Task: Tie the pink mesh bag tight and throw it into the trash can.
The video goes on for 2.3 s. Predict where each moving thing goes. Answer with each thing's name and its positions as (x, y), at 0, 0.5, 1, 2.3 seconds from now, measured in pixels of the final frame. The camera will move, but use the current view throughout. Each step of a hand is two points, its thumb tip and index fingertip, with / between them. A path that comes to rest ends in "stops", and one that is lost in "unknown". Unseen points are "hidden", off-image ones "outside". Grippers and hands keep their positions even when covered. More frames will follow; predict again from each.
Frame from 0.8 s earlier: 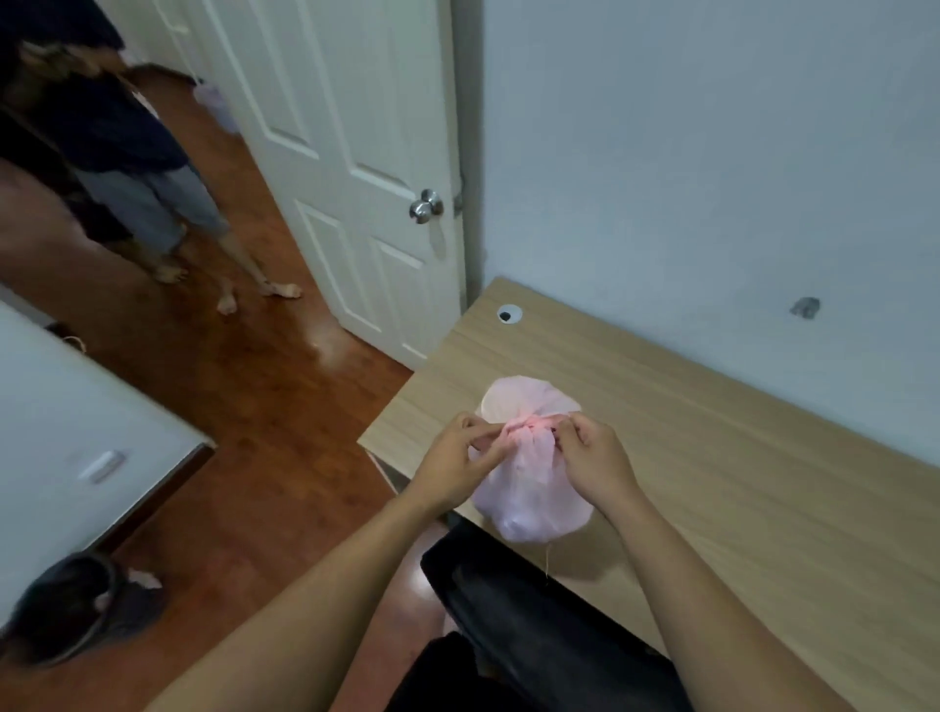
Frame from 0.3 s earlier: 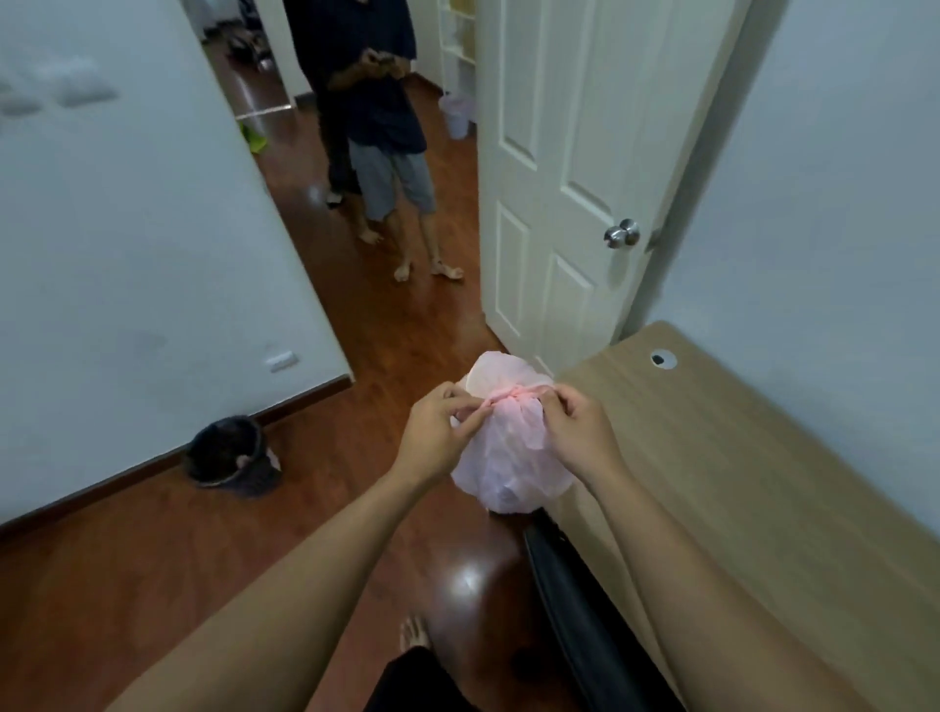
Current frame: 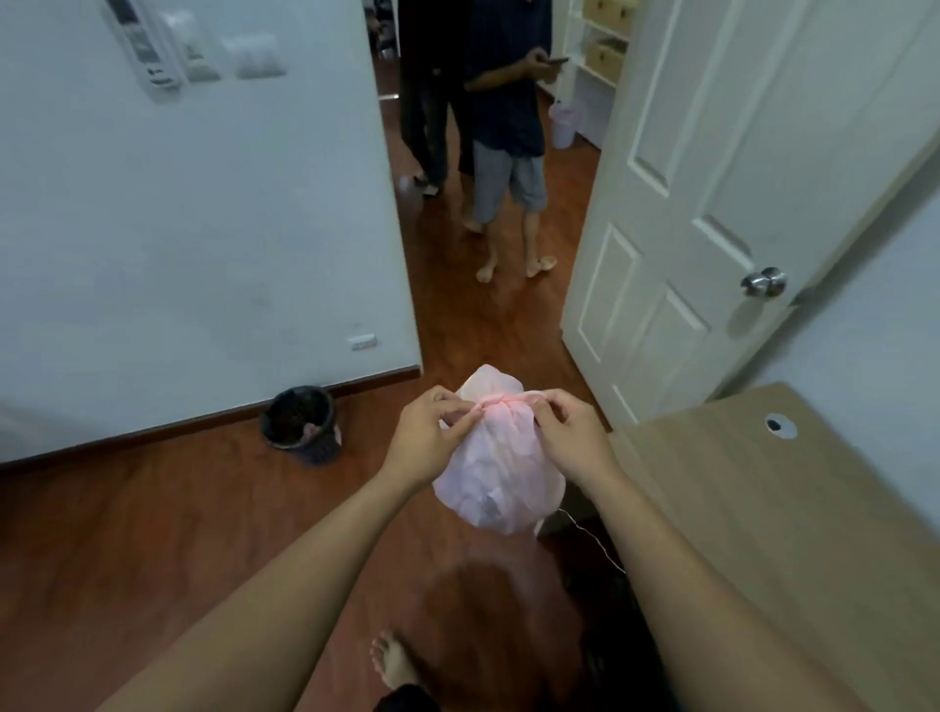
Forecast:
pink mesh drawstring bag: (498, 452) (310, 393) (226, 367) (253, 360)
left hand: (478, 413)/(483, 416) (286, 368)/(290, 369) (208, 345)/(211, 345) (243, 364)/(241, 364)
right hand: (536, 402)/(522, 406) (337, 352)/(329, 362) (225, 339)/(227, 330) (259, 359)/(266, 357)

